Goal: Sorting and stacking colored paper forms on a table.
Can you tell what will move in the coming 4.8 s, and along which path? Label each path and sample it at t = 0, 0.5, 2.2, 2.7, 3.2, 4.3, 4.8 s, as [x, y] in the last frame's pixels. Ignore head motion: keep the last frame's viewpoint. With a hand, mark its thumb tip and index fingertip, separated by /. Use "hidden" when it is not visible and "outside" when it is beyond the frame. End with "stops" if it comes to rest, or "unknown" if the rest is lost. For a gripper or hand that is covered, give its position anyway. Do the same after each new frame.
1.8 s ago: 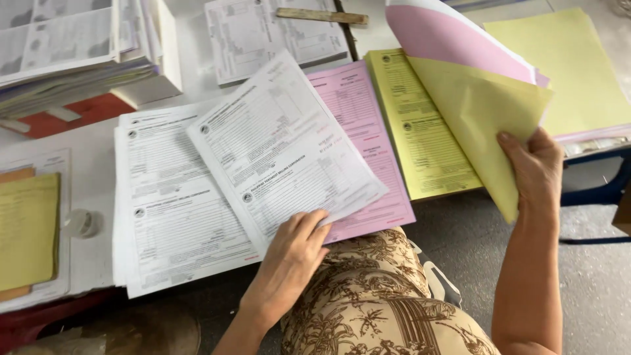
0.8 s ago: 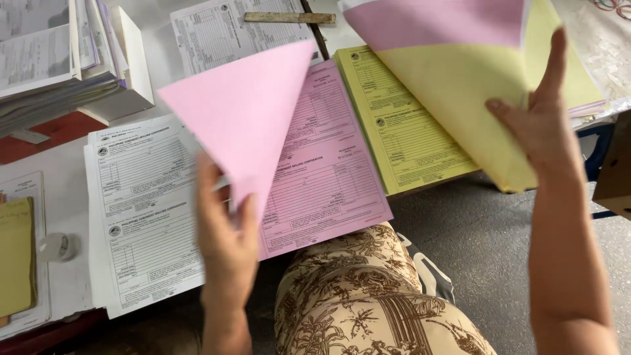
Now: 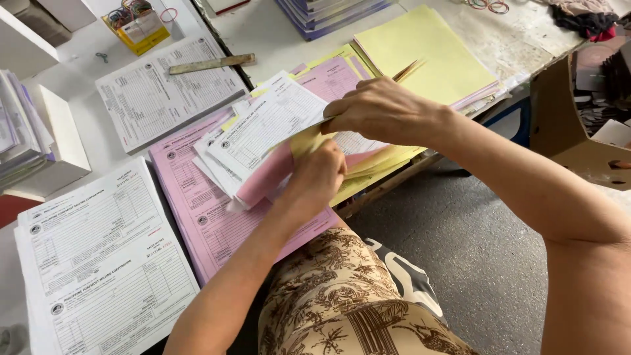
bundle of collated white, pink and yellow forms: [296, 128] [280, 92] hidden hidden hidden hidden [290, 119]
white printed form: [104, 261] [104, 261] [220, 200] [191, 194] [279, 143] hidden hidden
pink printed form: [227, 207] [227, 207] [227, 207] [232, 207] [303, 81] hidden hidden
left hand: [340, 174]/[338, 177] [269, 115]/[261, 97] [272, 251]/[269, 249] [227, 244]/[223, 248] [340, 189]/[346, 175] [191, 149]/[93, 136] [135, 145]/[196, 132]
right hand: [339, 115]/[325, 126] [311, 100]/[292, 91] unknown

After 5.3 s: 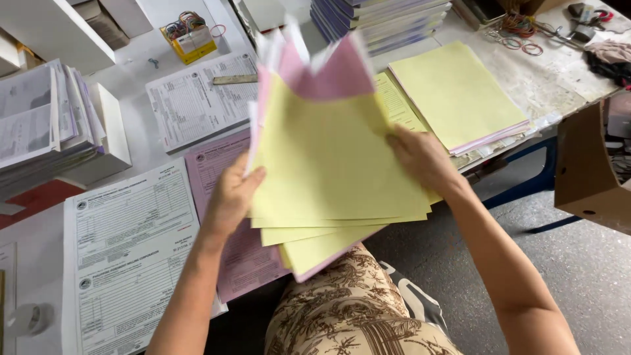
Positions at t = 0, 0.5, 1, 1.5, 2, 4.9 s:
bundle of collated white, pink and yellow forms: [330, 158] [311, 173] [309, 127] [279, 154] [288, 147] hidden
left hand: [268, 171]/[273, 150] [232, 192]/[200, 174] [248, 175]/[211, 148] [215, 159]/[197, 129] [209, 183]/[144, 164] outside
right hand: [384, 149]/[382, 140] [396, 131]/[408, 111] [376, 122]/[387, 108] [384, 89]/[389, 60] [365, 122]/[381, 82] [181, 320]/[184, 319]

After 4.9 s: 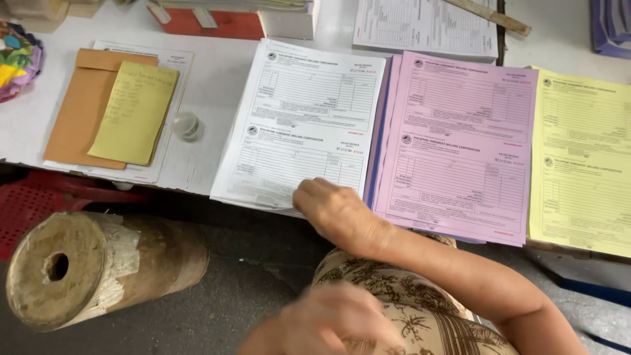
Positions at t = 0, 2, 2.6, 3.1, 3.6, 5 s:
bundle of collated white, pink and yellow forms: hidden [606, 176] [512, 110] [307, 121] [465, 117] outside
white printed form: hidden hidden hidden hidden [293, 135] [376, 135]
left hand: [389, 348]/[388, 341] [238, 204]/[233, 201] [288, 207]/[282, 198] [272, 200]/[248, 181] [281, 218]/[281, 184] [394, 231]/[402, 214]
right hand: [303, 203]/[307, 204] [565, 268]/[558, 260] [470, 190]/[460, 169] [330, 161]/[322, 133] [481, 198]/[471, 187] outside

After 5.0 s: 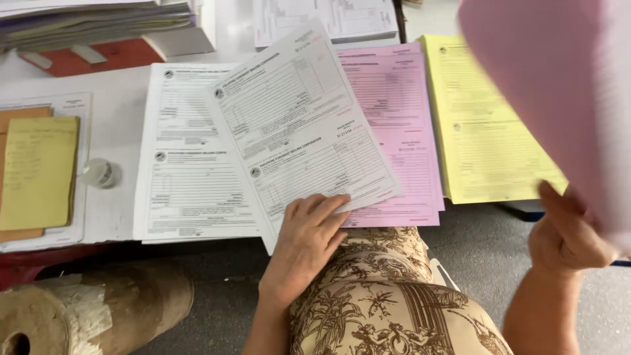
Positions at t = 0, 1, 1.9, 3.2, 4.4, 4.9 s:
bundle of collated white, pink and yellow forms: [557, 99] [500, 115] [618, 99] [514, 117] [358, 125] [440, 142]
white printed form: [301, 138] [327, 150] hidden hidden hidden hidden
white printed form: [192, 153] [192, 153] [192, 153] [262, 133] hidden hidden
left hand: [341, 228]/[344, 209] [329, 233]/[331, 223] [194, 244]/[186, 217] [295, 209]/[315, 197] [380, 225]/[387, 199] outside
right hand: [542, 180]/[578, 174] [507, 185]/[507, 171] [555, 158]/[559, 147] [532, 179]/[537, 163] [388, 179]/[379, 154] [486, 206]/[475, 197]

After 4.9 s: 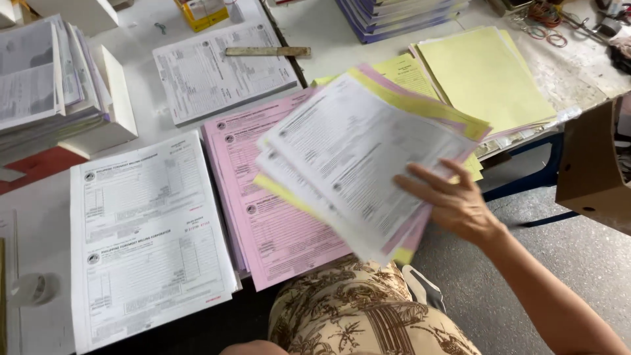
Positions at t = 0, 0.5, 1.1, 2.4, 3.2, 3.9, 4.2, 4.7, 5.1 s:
bundle of collated white, pink and yellow forms: [365, 158] [415, 145] [418, 113] [281, 185] [391, 126] [396, 128] [391, 118] [385, 66] [397, 47]
white printed form: [153, 242] [153, 242] [154, 224] hidden hidden hidden hidden hidden hidden
left hand: [467, 221]/[463, 83] [234, 322]/[206, 266] [115, 307]/[78, 296] [283, 267]/[283, 256] [275, 270]/[276, 258] [301, 250]/[302, 237] [333, 234]/[334, 207] [406, 197]/[402, 168] [308, 64]/[286, 41]
right hand: [423, 203]/[410, 197] [444, 216]/[443, 211] [460, 159]/[458, 163] [303, 263]/[288, 239] [397, 210]/[389, 182] [415, 191]/[411, 190] [398, 168]/[409, 154] [436, 89]/[417, 82] unknown

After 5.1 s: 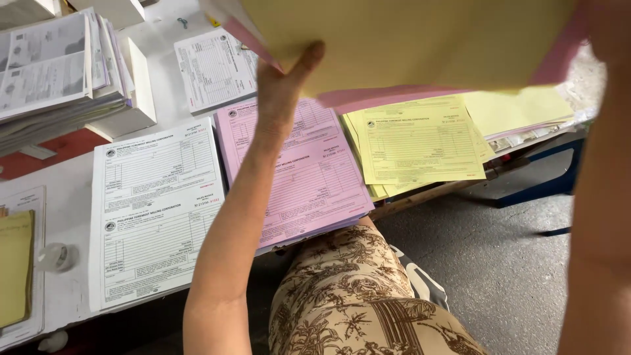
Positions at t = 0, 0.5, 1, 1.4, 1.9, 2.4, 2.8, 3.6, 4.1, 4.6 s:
bundle of collated white, pink and yellow forms: [414, 44] [405, 62] [384, 77] [377, 66] [375, 84] [363, 106] [354, 125] [405, 94] [523, 83] [500, 86]
left hand: [326, 58]/[306, 37] [326, 75]/[299, 34] [303, 51]/outside [295, 74]/[236, 32] [288, 78]/[263, 42] [288, 101]/[257, 59] [275, 133]/[259, 108] [289, 145]/[270, 121] [423, 209]/[413, 176] [419, 205]/[414, 175]

